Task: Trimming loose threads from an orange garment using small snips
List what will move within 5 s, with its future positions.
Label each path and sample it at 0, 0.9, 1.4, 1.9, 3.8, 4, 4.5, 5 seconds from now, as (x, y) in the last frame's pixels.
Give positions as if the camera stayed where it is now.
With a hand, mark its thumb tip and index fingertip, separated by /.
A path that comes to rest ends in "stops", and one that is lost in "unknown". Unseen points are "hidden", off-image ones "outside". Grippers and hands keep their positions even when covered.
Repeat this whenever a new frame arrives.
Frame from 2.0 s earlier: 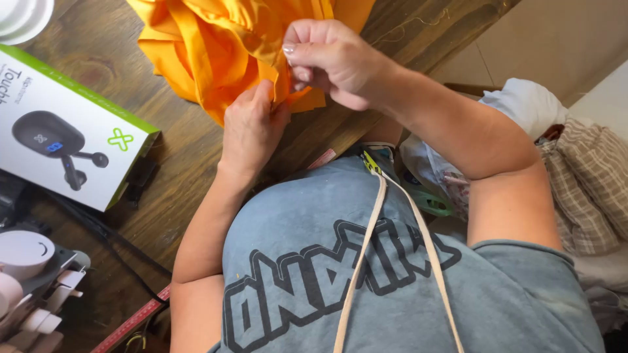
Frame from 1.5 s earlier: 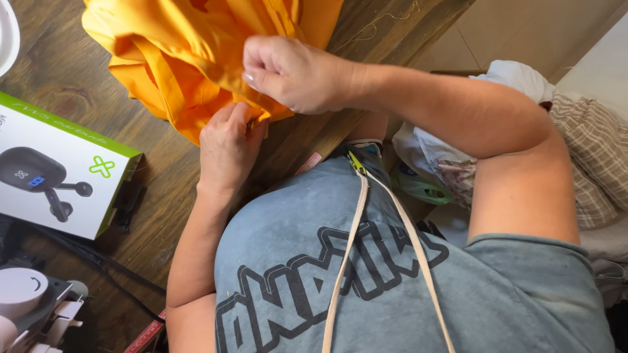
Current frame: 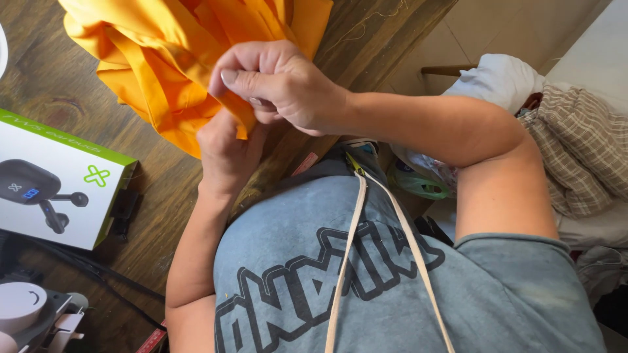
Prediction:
orange garment: (191, 59) (209, 87) (211, 93) (192, 81) (226, 94) (207, 104) (224, 99) (201, 95)
left hand: (257, 117)/(252, 122) (288, 149)/(257, 98) (174, 85)/(158, 56) (148, 52)/(136, 27) (114, 89)/(94, 87) (171, 102)/(172, 107) (173, 96)/(180, 86) (184, 92)/(193, 118)
right hand: (224, 76)/(218, 91) (280, 72)/(269, 87) (282, 93)/(271, 107) (274, 111)/(265, 99) (386, 34)/(379, 41) (359, 36)/(369, 28) outside (209, 101)/(207, 93)

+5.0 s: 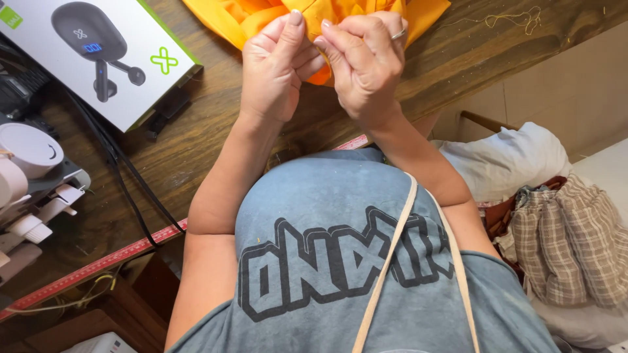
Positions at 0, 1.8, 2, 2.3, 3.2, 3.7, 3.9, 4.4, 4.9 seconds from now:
orange garment: (314, 24) (327, 33) (325, 36) (328, 33) (327, 38) (331, 39) (331, 34) (330, 34) (328, 41)
left hand: (298, 14)/(290, 44) (308, 7)/(307, 25) (301, 1)/(307, 3) outside/(300, 7) (336, 35)/(314, 1) (335, 27)/(314, 7) (341, 28)/(319, 15) (342, 27)/(322, 14) (344, 36)/(335, 30)
right hand: (320, 33)/(324, 24) (602, 53)/(593, 51) (579, 32)/(569, 29) (412, 29)/(416, 33) (421, 45)/(415, 49) (370, 56)/(369, 53) (357, 50)/(356, 50) (366, 47)/(367, 54) (401, 61)/(399, 59)

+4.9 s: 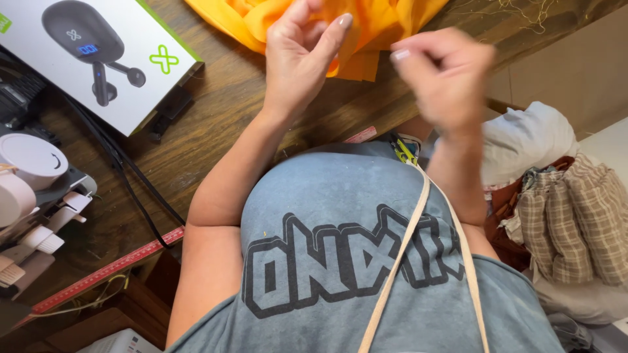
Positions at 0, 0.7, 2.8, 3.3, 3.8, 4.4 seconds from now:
orange garment: (329, 25) (329, 29) (331, 4) (328, 6) (323, 21) (322, 28)
left hand: (345, 20)/(335, 14) (357, 56)/(346, 31) (347, 40)/(352, 31) (370, 62)/(356, 70) (375, 59)/outside (369, 25)/(372, 21)
right hand: (407, 44)/(404, 42) (367, 54)/(367, 61) unknown

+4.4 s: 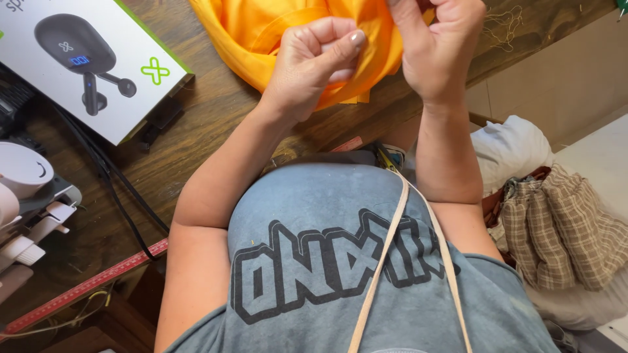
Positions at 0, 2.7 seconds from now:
orange garment: (314, 39) outside
left hand: (358, 36)/(361, 33) (367, 70)/(375, 45)
right hand: outside/(406, 16) outside/(452, 11)

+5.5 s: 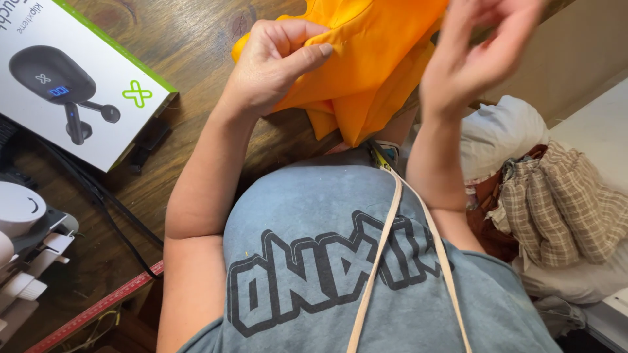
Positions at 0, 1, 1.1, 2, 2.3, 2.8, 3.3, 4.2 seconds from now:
orange garment: (353, 59) (343, 47) (342, 47) (343, 50) stops
left hand: (329, 50)/(339, 47) (337, 47)/(342, 55) (337, 45)/(340, 61) (338, 43)/(338, 62) (334, 38)/(345, 45) (343, 45)/(350, 51) (345, 47)/(347, 64) (334, 38)/(340, 62)
right hand: outside/(480, 4) (356, 39)/(354, 53) (356, 41)/(353, 47) (357, 39)/(355, 44) (376, 43)/(370, 46) (369, 52)/(377, 45) (362, 43)/(362, 43) (347, 42)/(349, 35)

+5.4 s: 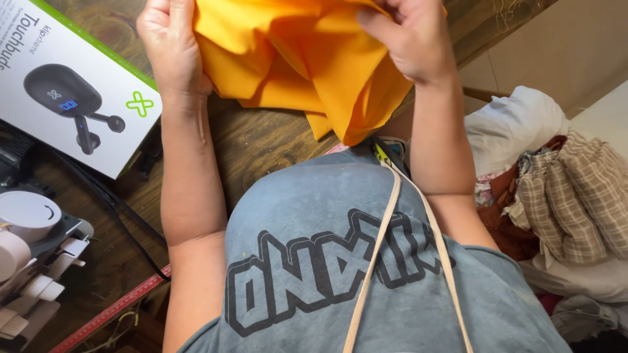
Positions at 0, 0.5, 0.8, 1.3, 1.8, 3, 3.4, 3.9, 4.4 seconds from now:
orange garment: (309, 57) (321, 63) (316, 67) (314, 68) (318, 59) (311, 82) stops
small yellow-green thread snips: (382, 155) (382, 155) (382, 155) (382, 155) hidden (368, 87) (365, 86) (364, 89) (359, 89)
left hand: outside/(197, 2) (332, 76)/(307, 9) (337, 73)/(332, 80) (332, 69)/(335, 79) (324, 47)/(328, 70) (349, 72)/(327, 65) (347, 69)/(327, 70) (344, 74)/(340, 67) (342, 69)/(342, 79)
right hand: (357, 14)/outside (370, 82)/(373, 85) (371, 70)/(374, 56) (365, 93)/(379, 56) (325, 170)/(309, 143) (359, 93)/(363, 83) (356, 91)/(358, 83) (351, 91)/(354, 84) (353, 90)/(366, 104)

